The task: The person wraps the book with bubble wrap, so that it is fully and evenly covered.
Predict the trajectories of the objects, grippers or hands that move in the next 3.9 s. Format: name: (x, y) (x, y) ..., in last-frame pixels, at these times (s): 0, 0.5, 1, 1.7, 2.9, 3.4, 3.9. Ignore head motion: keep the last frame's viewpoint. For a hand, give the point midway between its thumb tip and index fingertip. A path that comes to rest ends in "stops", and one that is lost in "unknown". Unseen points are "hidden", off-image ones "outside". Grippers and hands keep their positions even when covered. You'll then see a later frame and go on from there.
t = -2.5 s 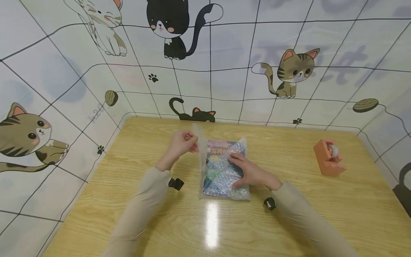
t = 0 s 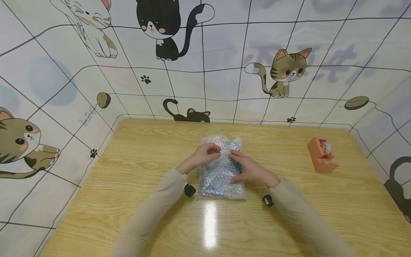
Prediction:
left hand: (223, 153) (219, 167) (221, 171) unknown

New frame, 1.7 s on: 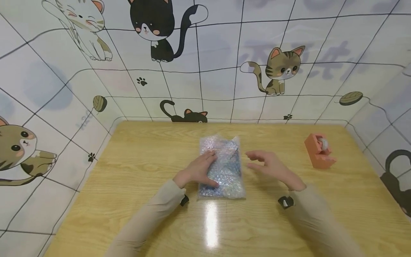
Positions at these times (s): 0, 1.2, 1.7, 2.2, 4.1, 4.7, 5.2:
right hand: (250, 160) (331, 152) (331, 151) (330, 152) (336, 158) (333, 158) unknown

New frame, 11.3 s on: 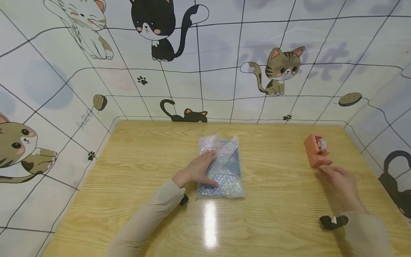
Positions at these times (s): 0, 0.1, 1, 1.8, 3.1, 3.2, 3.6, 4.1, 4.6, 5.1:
piece of clear tape: hidden hidden hidden hidden (253, 154) (250, 154) (235, 153) (225, 158) (223, 160) (222, 163)
right hand: (324, 167) (322, 167) (322, 165) (321, 170) (257, 152) (253, 152) (238, 155) (229, 160) (228, 165) (228, 167)

